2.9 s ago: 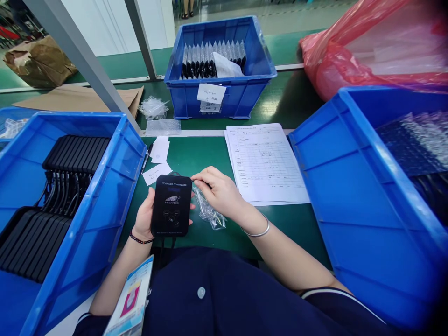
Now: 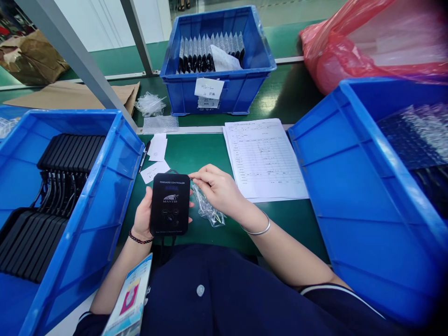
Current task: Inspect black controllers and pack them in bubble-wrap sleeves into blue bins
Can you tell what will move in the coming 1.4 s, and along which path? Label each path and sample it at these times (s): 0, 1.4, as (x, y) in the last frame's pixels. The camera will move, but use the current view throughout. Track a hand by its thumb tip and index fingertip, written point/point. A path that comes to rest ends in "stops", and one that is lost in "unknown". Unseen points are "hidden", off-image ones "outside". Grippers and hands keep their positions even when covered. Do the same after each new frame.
left hand: (151, 185)/(181, 183) (147, 194)/(179, 189)

